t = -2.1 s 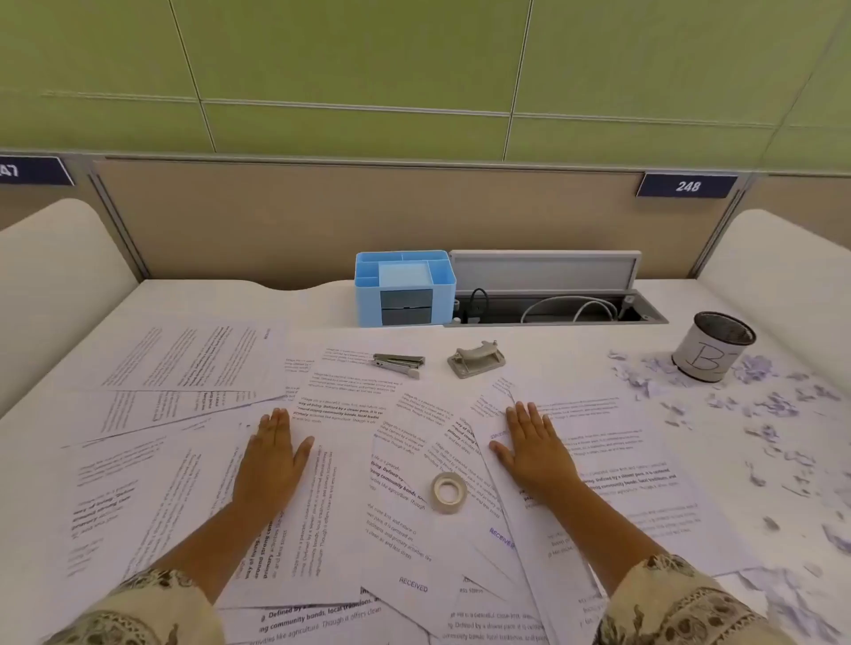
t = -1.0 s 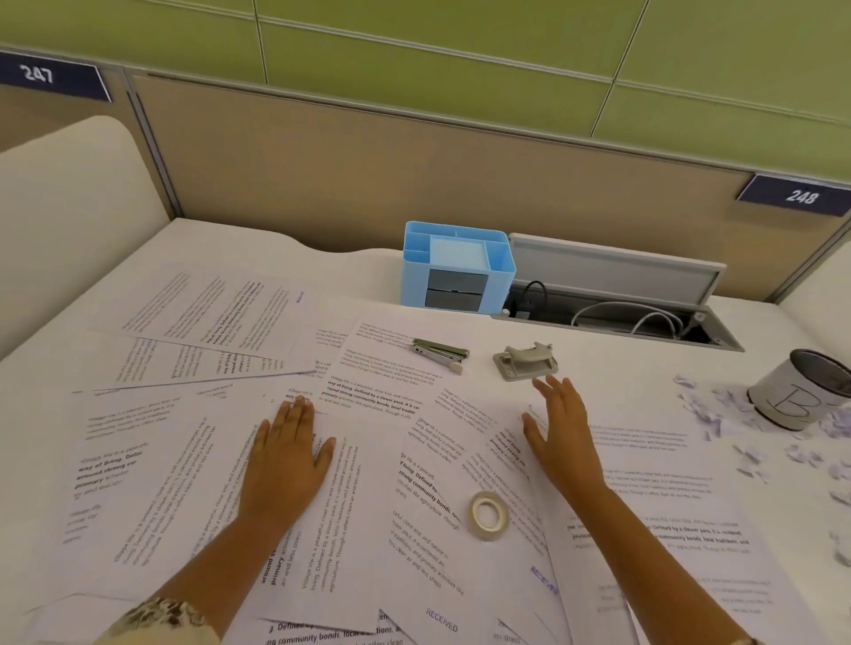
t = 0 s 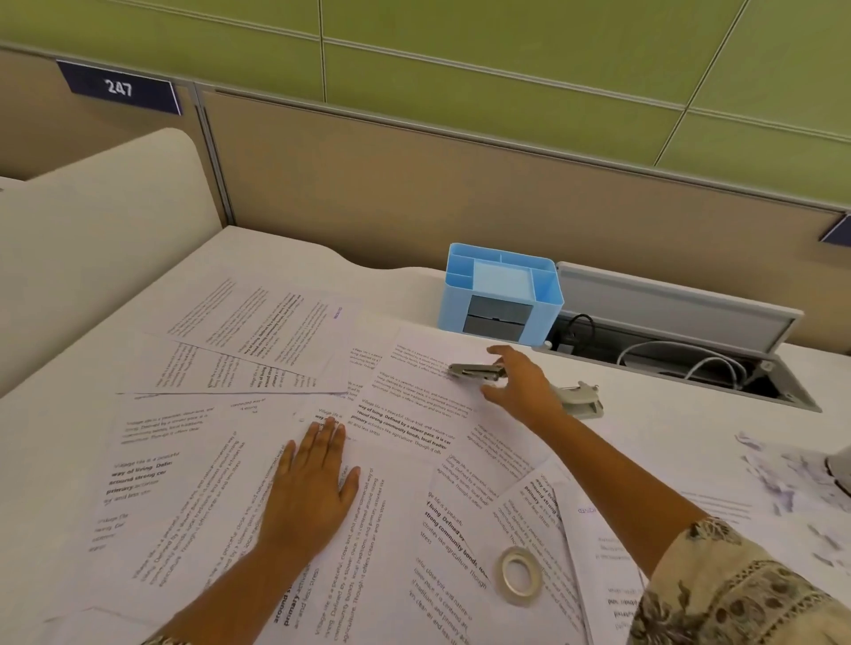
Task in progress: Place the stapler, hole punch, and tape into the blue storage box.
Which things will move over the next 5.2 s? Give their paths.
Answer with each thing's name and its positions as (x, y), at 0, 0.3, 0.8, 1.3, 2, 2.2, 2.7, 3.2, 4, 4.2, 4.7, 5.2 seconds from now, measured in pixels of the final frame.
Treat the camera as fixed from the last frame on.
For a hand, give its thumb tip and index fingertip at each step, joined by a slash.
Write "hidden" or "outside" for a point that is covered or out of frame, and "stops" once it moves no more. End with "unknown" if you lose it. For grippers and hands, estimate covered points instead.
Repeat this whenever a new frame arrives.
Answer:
small metal stapler: (477, 372) (497, 326) (485, 276) (472, 272) (462, 279) stops
grey hole punch: (576, 400) (576, 400) (576, 400) (576, 400) (576, 400) (576, 400) (576, 400) (565, 403) stops
right hand: (478, 383)/(488, 346) (485, 321)/(498, 297) (487, 265)/(492, 266) (459, 264)/(478, 254) (475, 284)/(489, 267) (507, 314)/(518, 297) (578, 368)/(604, 379) (564, 381)/(592, 402) (544, 389)/(582, 393) (549, 389)/(582, 387) (567, 383)/(586, 401) (565, 388)/(585, 391)

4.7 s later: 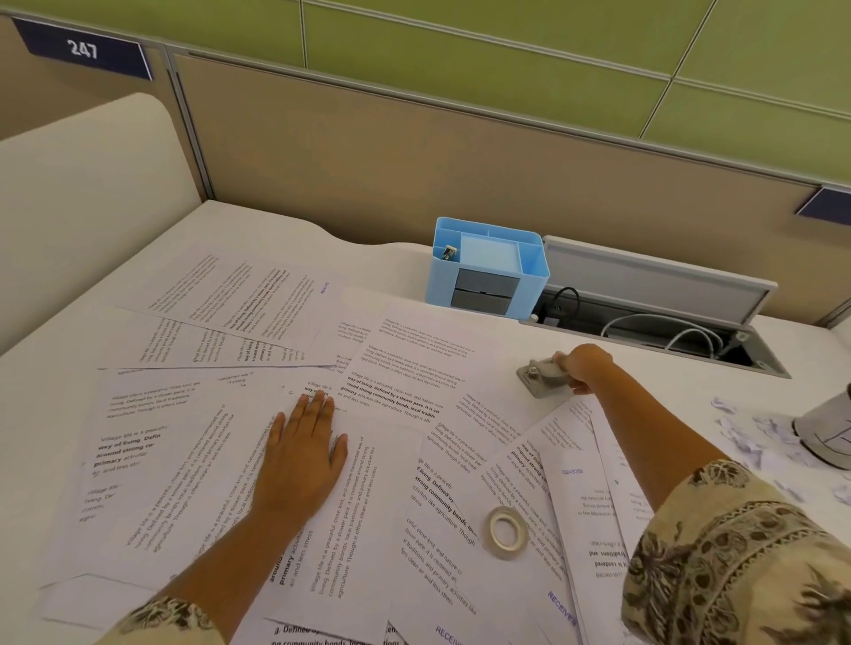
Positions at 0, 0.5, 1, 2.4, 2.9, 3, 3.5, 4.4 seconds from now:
grey hole punch: (545, 376) (548, 377) (543, 352) (546, 252) (537, 255) (536, 265) stops
right hand: (552, 354)/(570, 370) (550, 358)/(570, 361) (536, 339)/(562, 328) (539, 231)/(574, 236) (520, 249)/(550, 246) (529, 245)/(560, 244) (522, 336)/(530, 329) (485, 557)/(498, 491)

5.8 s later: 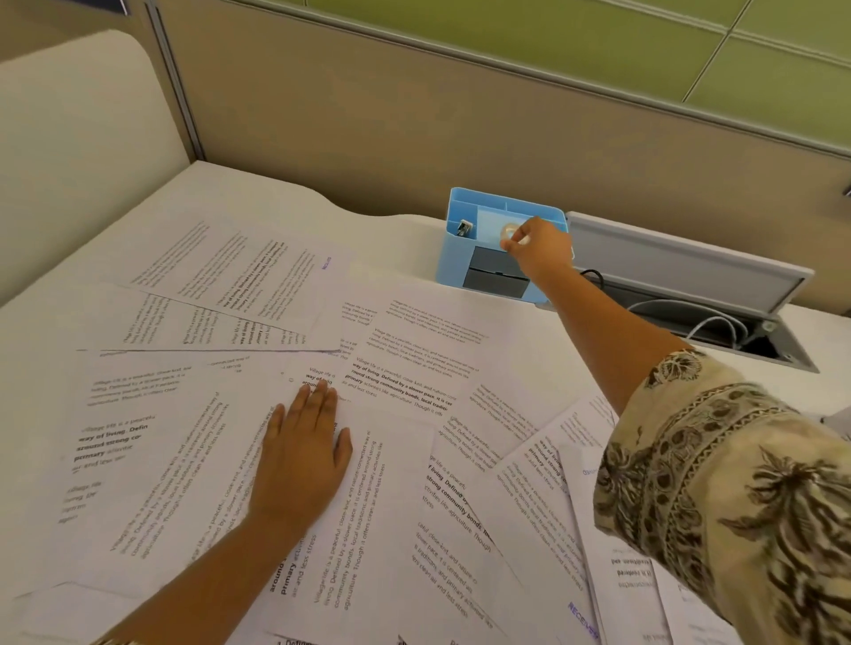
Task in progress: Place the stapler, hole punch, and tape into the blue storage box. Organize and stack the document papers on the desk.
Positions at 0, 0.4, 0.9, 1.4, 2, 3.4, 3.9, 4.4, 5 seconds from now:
bunch of printed sheets: (711, 550) (711, 550) (711, 550) (711, 550) (711, 550) (711, 550) (691, 554) (651, 538) (665, 446)
left hand: (341, 429)/(321, 397) (343, 423)/(321, 396) (342, 429)/(322, 395) (341, 427)/(326, 389) (368, 452)/(352, 399) (597, 604)/(570, 547) (588, 534)/(599, 568) (619, 583)/(615, 568) (620, 523)/(622, 509)
right hand: (505, 235)/(517, 237) (502, 231)/(516, 230) (512, 272)/(525, 265) (592, 602)/(594, 576) outside/(633, 636) outside/(675, 635) outside outside (819, 600)/(816, 547)

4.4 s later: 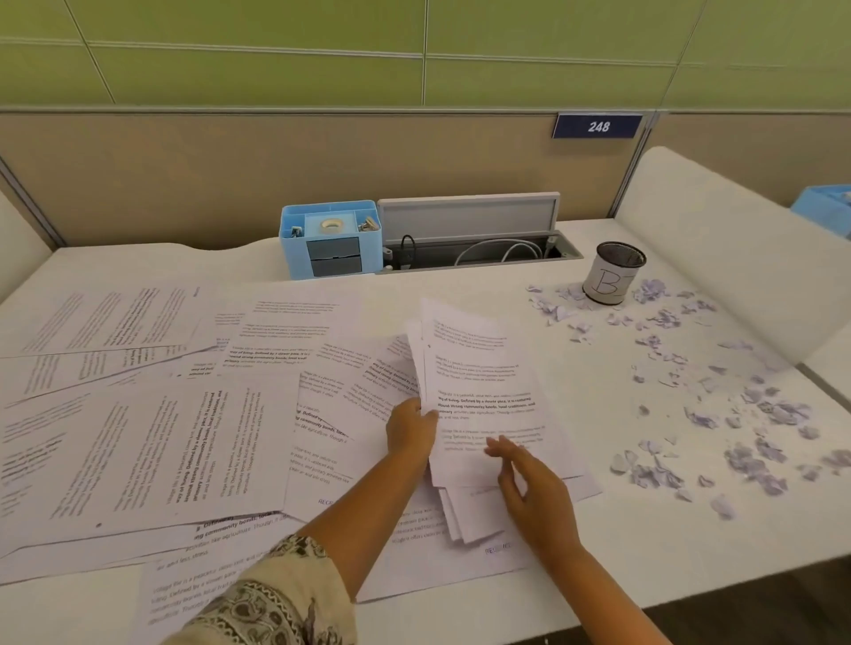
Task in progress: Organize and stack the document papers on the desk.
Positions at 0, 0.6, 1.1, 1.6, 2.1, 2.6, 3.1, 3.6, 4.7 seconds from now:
bunch of printed sheets: (489, 399) (462, 328) (433, 299) (417, 316) (403, 320) (291, 426) (300, 435) (299, 440) (305, 440)
printed sheets stamped RECEIVED: (388, 386) (388, 386) (388, 386) (388, 386) (388, 386) (388, 386) (414, 393) (411, 394) (446, 331)
left hand: (432, 411)/(434, 407) (379, 352)/(381, 346) (351, 317)/(343, 300) (344, 341)/(344, 324) (340, 328)/(338, 322) (247, 424)/(240, 415) (251, 435)/(244, 427) stops
right hand: (499, 461)/(488, 445) (510, 358)/(510, 334) (483, 324)/(493, 291) (473, 338)/(467, 325) (470, 328)/(475, 315) (498, 375)/(521, 383) (433, 387)/(483, 379) (438, 386)/(490, 367) (487, 316)/(491, 290)

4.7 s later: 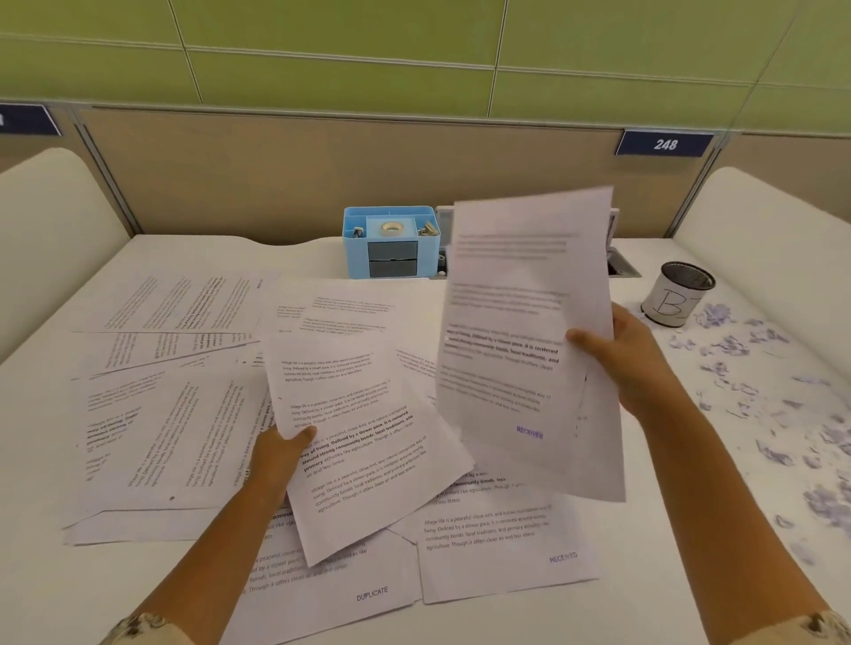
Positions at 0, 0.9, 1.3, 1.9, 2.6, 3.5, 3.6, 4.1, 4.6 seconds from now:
bunch of printed sheets: (362, 436) (281, 389) (302, 321) (443, 378) (447, 362) (524, 425) (525, 426) (530, 428) (532, 435)
printed sheets stamped RECEIVED: (525, 339) (370, 424) (401, 381) (442, 380) (458, 352) (534, 412) stops
printed sheet with punched holes: (213, 432) (213, 432) (213, 432) (213, 432) (213, 432) (230, 425) (252, 408) (382, 438) (374, 429)
left hand: (314, 426)/(310, 419) (321, 420)/(319, 411) (362, 385)/(355, 366) (406, 317)/(405, 287) (395, 407)/(397, 385) (280, 457)/(302, 423) (282, 443)/(311, 411) (316, 485)/(341, 470) (314, 440)/(274, 448)
right hand: (566, 327)/(570, 301) (428, 397)/(429, 381) (447, 374)/(442, 359) (521, 297)/(525, 261) (516, 384)/(517, 365) (569, 435)/(569, 420) stops

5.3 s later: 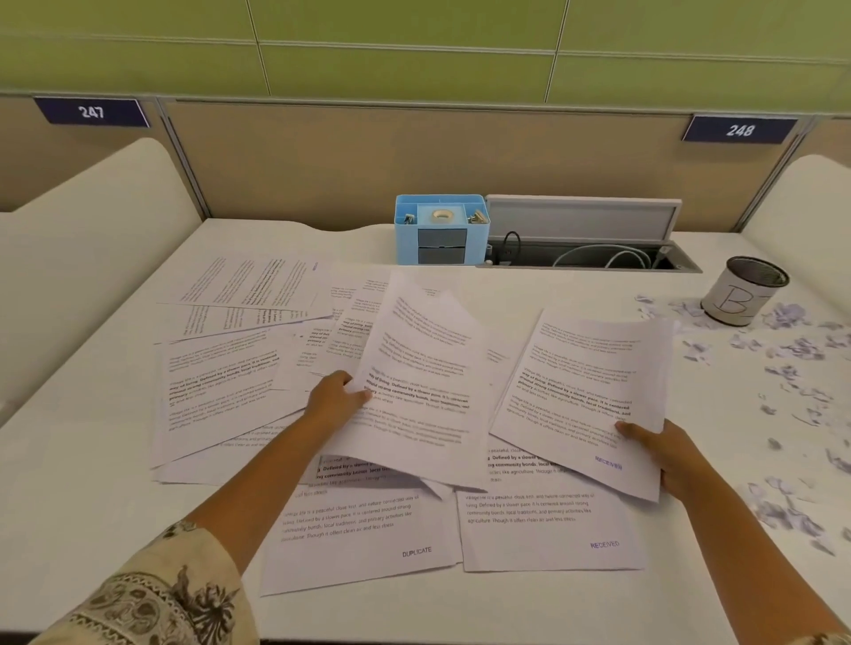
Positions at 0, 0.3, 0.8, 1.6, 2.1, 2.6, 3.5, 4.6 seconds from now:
bunch of printed sheets: (585, 399) (574, 385) (564, 360) (552, 353) (541, 395) (541, 395) (541, 395) hidden
printed sheets stamped RECEIVED: (585, 399) (578, 390) (572, 373) (564, 368) (556, 410) (556, 410) (556, 410) hidden
printed sheet with punched holes: (415, 386) (374, 346) (364, 351) (355, 325) (353, 331) (440, 368) (453, 342) (582, 403)
few printed white sheets: (419, 412) (398, 358) (418, 340) (405, 301) (421, 294) (528, 296) (463, 346) (572, 411)
left hand: (370, 387)/(355, 381) (331, 361)/(317, 355) (341, 364)/(292, 366) (325, 349)/(320, 337) (331, 363)/(331, 349) (398, 404)/(395, 381) (407, 339)/(398, 322) (521, 398)/(498, 399)
right hand: (614, 425)/(621, 415) (614, 425)/(621, 416) (614, 425)/(623, 416) (620, 427)/(627, 417) (629, 405)/(661, 390) (497, 357)/(493, 341) (505, 362)/(506, 336) (633, 436)/(650, 434)

